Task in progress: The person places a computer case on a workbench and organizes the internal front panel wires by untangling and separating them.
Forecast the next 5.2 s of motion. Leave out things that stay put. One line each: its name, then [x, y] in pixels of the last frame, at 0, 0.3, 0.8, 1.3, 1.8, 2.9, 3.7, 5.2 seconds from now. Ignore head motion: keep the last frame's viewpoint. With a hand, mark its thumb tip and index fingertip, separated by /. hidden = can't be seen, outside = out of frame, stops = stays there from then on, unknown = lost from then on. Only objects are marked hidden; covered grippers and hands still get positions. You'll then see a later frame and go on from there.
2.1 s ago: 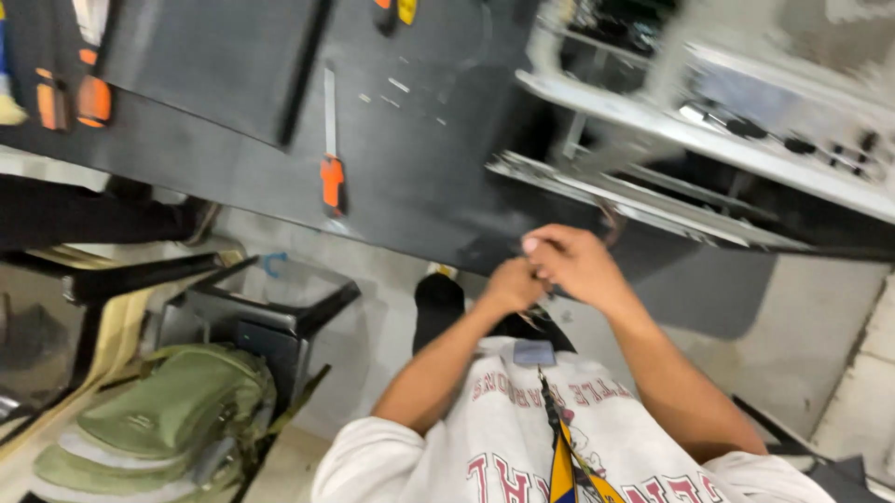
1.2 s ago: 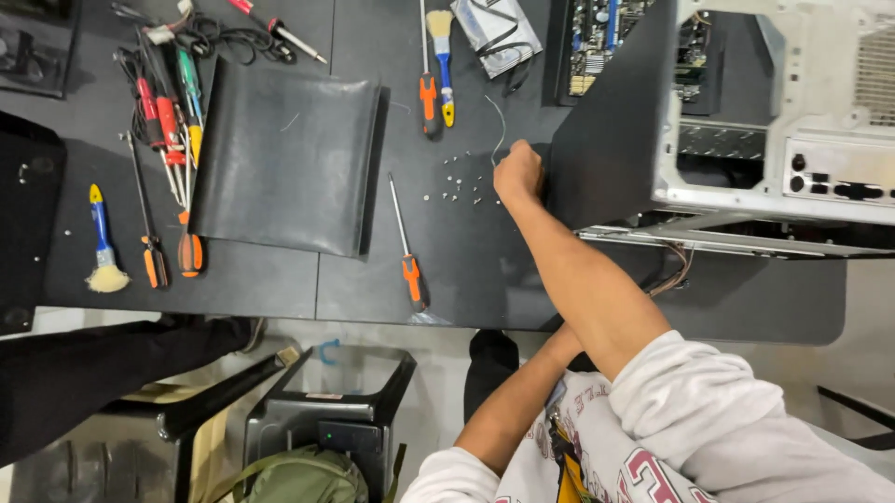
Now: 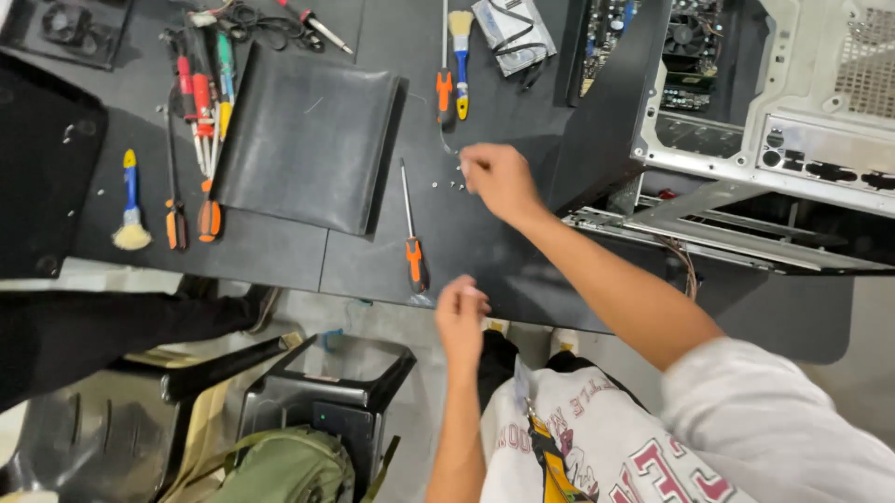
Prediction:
thin twist tie: [450, 149] [610, 318] outside outside outside outside outside outside
left hand: [470, 290]/[474, 282] [528, 283]/[526, 254] [731, 329]/[744, 335] [814, 346]/[832, 344] [817, 377]/[826, 358] [818, 382]/[808, 357] [798, 372]/[797, 355] [749, 383]/[754, 385]
right hand: [469, 165]/[461, 161] [573, 279]/[560, 277] [762, 328]/[752, 315] [844, 363]/[834, 363] [836, 370]/[827, 369] [837, 377]/[818, 363] [836, 379]/[833, 381] [792, 365]/[788, 374]

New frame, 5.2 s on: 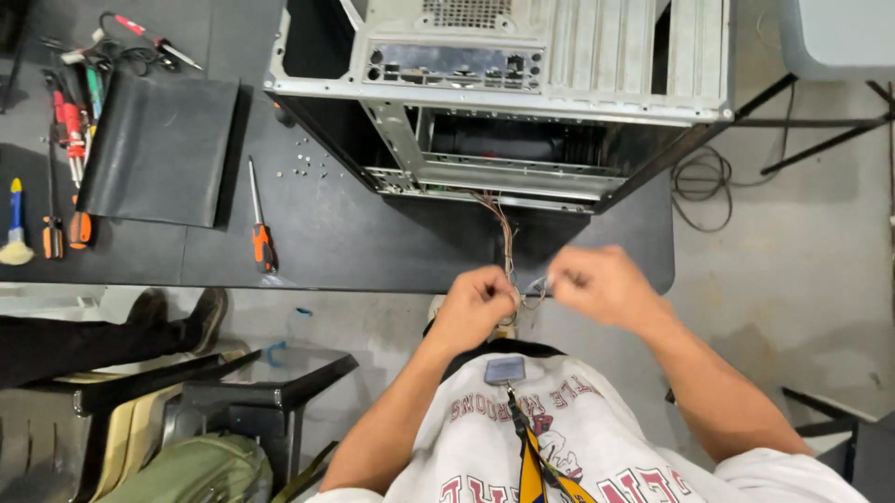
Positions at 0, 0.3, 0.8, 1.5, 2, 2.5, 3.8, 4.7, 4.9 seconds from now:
bundle of multicolored front panel wires: [509, 258] [509, 258] [509, 258] [509, 258] [509, 258] [509, 258] [509, 258] [515, 270] [517, 275]
thin twist tie: [533, 289] [543, 292] [527, 299] [544, 290] [530, 307] [524, 306] [555, 314] [570, 277] [556, 288]
left hand: [513, 298]/[517, 300] [528, 317]/[535, 320] [514, 299]/[515, 301] [533, 304]/[525, 320] [521, 299]/[509, 313] [512, 293]/[504, 306] [547, 319]/[541, 318] [521, 279]/[523, 293] [523, 301]/[523, 293]
right hand: [556, 279]/[553, 287] [559, 282]/[552, 287] [541, 318]/[537, 321] [558, 268]/[549, 273] [537, 337]/[536, 346] [536, 331]/[526, 339] [568, 313]/[561, 321] [591, 294]/[581, 291] [572, 307]/[563, 303]

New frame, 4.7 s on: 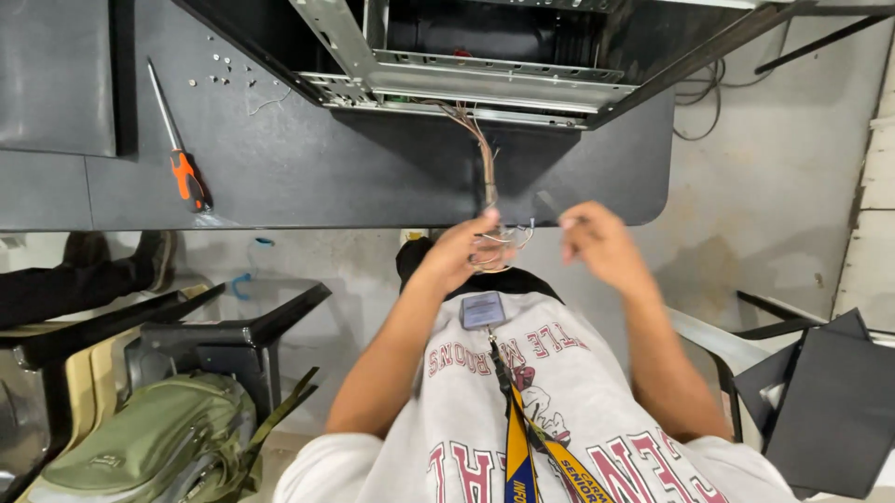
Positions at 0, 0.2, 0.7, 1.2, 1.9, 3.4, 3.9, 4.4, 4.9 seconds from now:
bundle of multicolored front panel wires: [491, 203] [493, 206] [471, 213] [467, 212] [464, 207] [458, 216] [456, 211] [449, 206] [449, 201]
thin twist tie: [551, 207] [534, 218] [485, 220] [463, 211] [454, 212] [461, 230] [447, 216] stops
left hand: [498, 212]/[499, 227] [499, 234]/[499, 225] [475, 238]/[471, 234] [474, 228]/[478, 219] [460, 236]/[463, 230] [459, 237]/[456, 228] [451, 231]/[452, 225] [439, 223]/[438, 220] [440, 220]/[440, 221]
right hand: [572, 226]/[562, 222] [551, 239]/[541, 235] [495, 230]/[490, 227] [479, 224]/[476, 224] [467, 210]/[468, 206] [474, 235]/[478, 235] [440, 210]/[441, 208] [428, 171]/[429, 166] [447, 226]/[450, 231]

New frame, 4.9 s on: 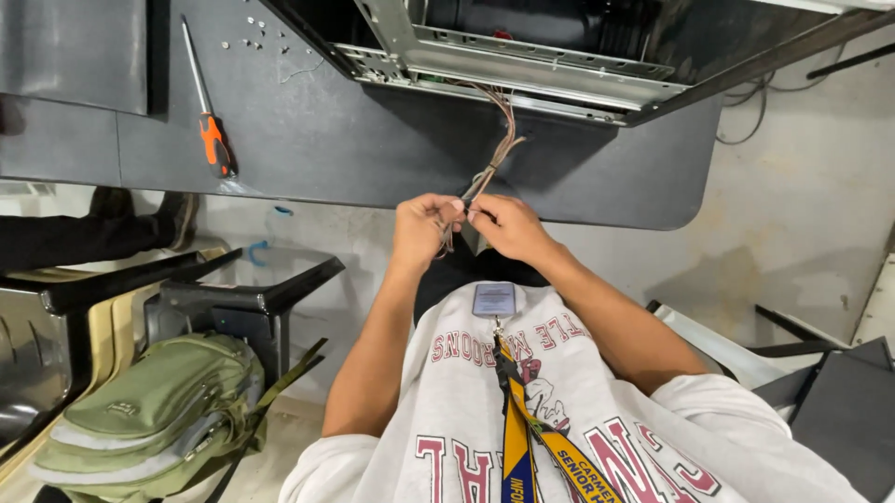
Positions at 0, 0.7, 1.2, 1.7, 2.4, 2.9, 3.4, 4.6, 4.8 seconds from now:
bundle of multicolored front panel wires: [475, 189] [491, 198] [468, 206] [459, 200] [460, 223] [478, 206] [492, 227] [502, 206] [506, 203]
thin twist tie: [466, 207] [465, 205] [464, 204] [456, 194] [464, 206] [482, 216] hidden [501, 220] [505, 217]
left hand: [464, 207]/[463, 208] [477, 212]/[479, 213] [460, 210]/[465, 203] [455, 208]/[460, 198] [466, 210]/[471, 208] [475, 217]/[479, 214] [493, 219]/[495, 216] [499, 222]/[501, 214] [503, 220]/[505, 211]
right hand: [470, 213]/[473, 219] [451, 183]/[463, 181] [474, 201]/[474, 199] [459, 187]/[465, 187] [458, 197]/[456, 198] [491, 222]/[480, 203] [494, 220]/[503, 220] [506, 221]/[520, 225] [506, 208]/[510, 216]

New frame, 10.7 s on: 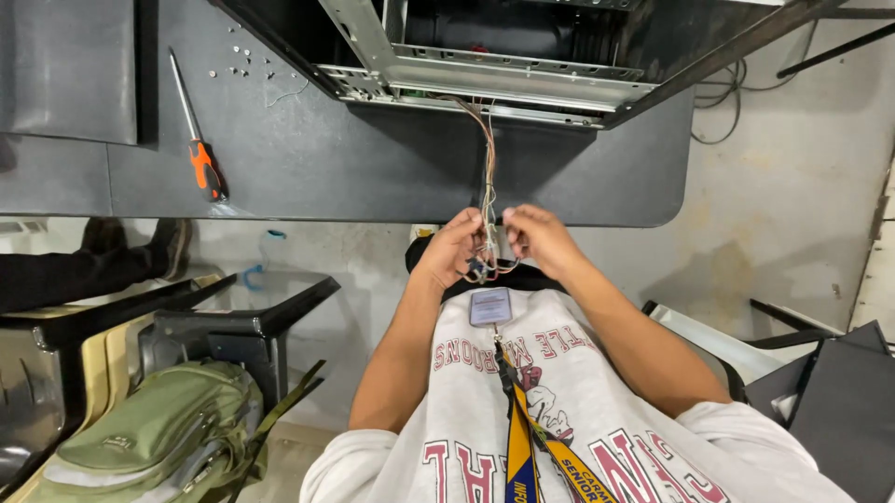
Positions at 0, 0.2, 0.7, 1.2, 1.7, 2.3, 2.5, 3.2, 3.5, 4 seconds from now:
bundle of multicolored front panel wires: [488, 212] [485, 213] [478, 211] [472, 208] [482, 222] [510, 166] [518, 133] [512, 74] stops
left hand: [482, 219]/[482, 220] [483, 216]/[479, 220] [473, 217]/[475, 220] [473, 219]/[469, 228] [449, 207]/[472, 221] [528, 205]/[523, 177] [525, 168]/[529, 141] [514, 83]/[515, 81] [514, 83]/[513, 80] [502, 92]/[501, 94]
right hand: [505, 214]/[506, 221] [491, 214]/[489, 216] [479, 206]/[472, 206] [468, 204]/[472, 214] [484, 195]/[476, 205] [530, 170]/[523, 147] [523, 161]/[529, 139] [541, 93]/[526, 88] [523, 98]/[524, 91] [524, 90]/[519, 92]

